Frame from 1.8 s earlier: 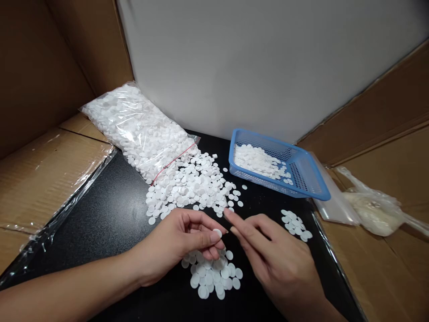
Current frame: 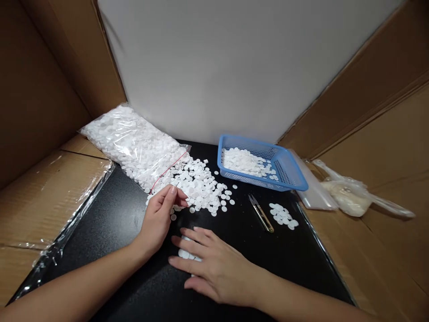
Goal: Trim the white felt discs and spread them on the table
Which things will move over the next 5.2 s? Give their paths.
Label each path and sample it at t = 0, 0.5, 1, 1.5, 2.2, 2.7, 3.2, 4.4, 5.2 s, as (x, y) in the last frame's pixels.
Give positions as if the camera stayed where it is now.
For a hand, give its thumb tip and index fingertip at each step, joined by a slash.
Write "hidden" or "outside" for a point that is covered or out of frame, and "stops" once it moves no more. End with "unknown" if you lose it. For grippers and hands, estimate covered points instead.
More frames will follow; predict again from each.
handful of white felt discs: (190, 252) (193, 249) (212, 234) (239, 154) hidden hidden hidden hidden hidden
left hand: (178, 186)/(185, 200) (173, 180)/(179, 195) (185, 191)/(189, 206) (218, 261)/(228, 237) (186, 198)/(191, 203) (203, 235)/(203, 200) (202, 237)/(200, 200) (205, 229)/(208, 237) (198, 222)/(200, 225)
right hand: (186, 289)/(171, 263) (191, 267)/(196, 260) (183, 253)/(196, 264) (236, 140)/(239, 142) (202, 269)/(191, 247) (208, 225)/(191, 213) (231, 219)/(226, 219) (225, 228)/(226, 232) (223, 229)/(220, 233)

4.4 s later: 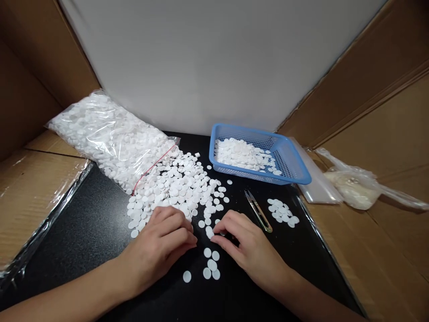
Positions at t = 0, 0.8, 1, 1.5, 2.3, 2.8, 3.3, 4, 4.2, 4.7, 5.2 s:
metal thread snips: (258, 211) (258, 211) (258, 211) (258, 211) (258, 211) (258, 211) (258, 211) (258, 211) (258, 211) (264, 198) (240, 225)
white felt disc: hidden hidden hidden hidden hidden hidden hidden (210, 256) (207, 253) (196, 235) (195, 234)
left hand: (191, 239)/(195, 247) (185, 228)/(187, 231) (182, 232)/(185, 238) (180, 226)/(184, 233) (188, 226)/(193, 232) (183, 228)/(184, 237) (175, 230)/(182, 235) (221, 262)/(214, 259) (221, 256)/(211, 257) (205, 238)/(206, 237) (206, 234)/(201, 237)
right hand: (216, 233)/(216, 237) (214, 234)/(210, 239) (215, 234)/(210, 242) (207, 237)/(206, 244) (218, 240)/(216, 244) (227, 224)/(225, 228) (223, 227)/(217, 228) (212, 250)/(213, 262) (235, 223)/(228, 225) (265, 201)/(254, 192) (244, 227)/(228, 200)

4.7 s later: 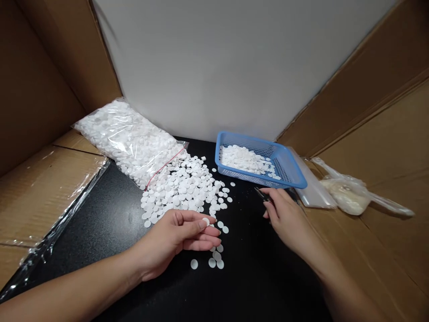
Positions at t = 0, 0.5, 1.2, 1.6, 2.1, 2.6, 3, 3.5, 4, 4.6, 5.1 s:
metal thread snips: (265, 198) (244, 213) (218, 229) (219, 229) (218, 230) (218, 231) (226, 221) (250, 202) (266, 218) stops
white felt disc: (206, 221) (205, 220) (210, 227) (211, 227) (211, 229) (211, 229) (211, 230) (189, 218) hidden hidden hidden
left hand: (214, 222)/(214, 224) (215, 219)/(209, 224) (221, 224)/(214, 229) (220, 225)/(214, 230) (222, 224)/(215, 230) (221, 226)/(216, 231) (221, 226)/(214, 229) (194, 220)/(187, 228) (177, 222)/(185, 227) (182, 238)/(195, 241) (198, 260)/(204, 260)
right hand: (265, 200)/(255, 192) (247, 216)/(233, 194) (229, 235)/(212, 216) (228, 234)/(211, 217) (229, 236)/(211, 218) (230, 236)/(211, 218) (235, 223)/(221, 207) (248, 202)/(246, 198) (229, 218)/(217, 219) (222, 227)/(206, 226) (209, 222)/(205, 226)

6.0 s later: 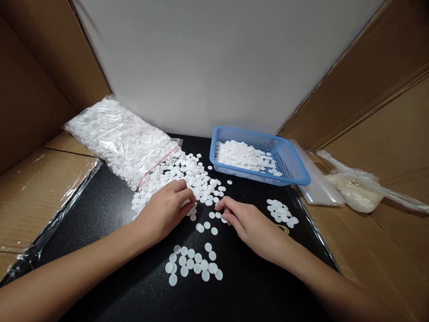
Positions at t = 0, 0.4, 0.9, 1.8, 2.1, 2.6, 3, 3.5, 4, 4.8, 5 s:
white felt disc: hidden hidden hidden (201, 229) (199, 229) (200, 230) (198, 226) (194, 222) (202, 232) (202, 237) (201, 237)
left hand: (190, 204)/(191, 209) (184, 229)/(188, 236) (200, 225)/(198, 232) (205, 230)/(202, 223) (206, 229)/(199, 222) (205, 227)/(196, 221) (205, 223)/(194, 220) (198, 222)/(190, 217) (201, 230)/(202, 235) (198, 232)/(198, 241) (197, 234)/(198, 242)
right hand: (223, 212)/(217, 217) (220, 219)/(224, 230) (245, 194)/(244, 200) (204, 222)/(206, 236) (198, 219)/(203, 234) (207, 218)/(202, 222) (208, 212)/(201, 221) (215, 216)/(213, 228) (198, 232)/(202, 237) (207, 228)/(202, 241) (202, 232)/(202, 242)

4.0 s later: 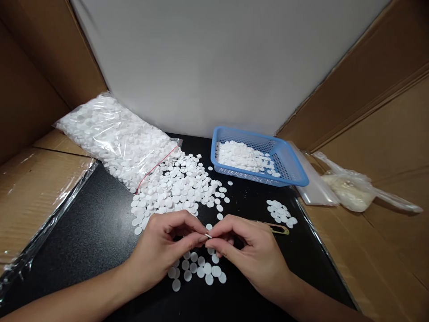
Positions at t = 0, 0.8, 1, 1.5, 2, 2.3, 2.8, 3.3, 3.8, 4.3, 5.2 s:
white felt disc: (208, 236) (209, 241) (208, 241) (207, 239) (207, 240) (207, 239) (206, 239) (204, 238) (206, 244) (205, 242) (204, 235)
left hand: (207, 234)/(208, 239) (204, 236)/(204, 245) (203, 238)/(204, 246) (202, 235)/(203, 245) (202, 238)/(203, 245) (201, 237)/(202, 245) (201, 239)/(203, 246) (203, 237)/(201, 243) (211, 244)/(201, 234) (214, 249)/(200, 236) (207, 233)/(207, 232)
right hand: (204, 236)/(208, 241) (214, 232)/(209, 246) (209, 236)/(208, 246) (212, 234)/(205, 243) (206, 238)/(208, 243) (211, 230)/(208, 240) (214, 235)/(207, 245) (212, 237)/(206, 243) (216, 230)/(215, 245) (213, 235)/(208, 244) (263, 206)/(252, 208)

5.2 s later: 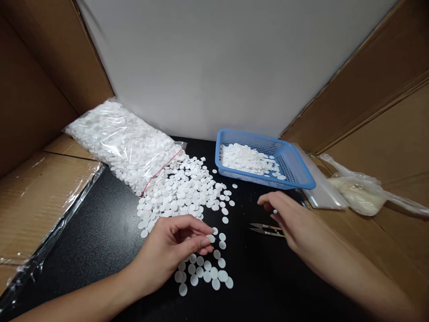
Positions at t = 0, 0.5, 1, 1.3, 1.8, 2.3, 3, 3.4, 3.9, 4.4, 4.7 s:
white felt disc: (210, 239) (216, 254) (288, 199) hidden hidden hidden hidden hidden hidden hidden hidden
left hand: (214, 237)/(213, 236) (212, 253)/(211, 258) (180, 205)/(186, 204) (188, 232)/(197, 237) (190, 244)/(191, 249) (206, 250)/(193, 258) (194, 228)/(200, 238) (197, 232)/(205, 236) (197, 233)/(203, 241) (188, 221)/(193, 231) (194, 239)/(206, 248)
right hand: (268, 209)/(257, 211) (223, 245)/(226, 263) (287, 198)/(285, 205) (249, 215)/(242, 219) (226, 244)/(228, 252) (206, 253)/(216, 262) (223, 242)/(218, 251) (220, 257)/(220, 264) (221, 235)/(219, 242) (233, 225)/(226, 233) (222, 243)/(214, 253)

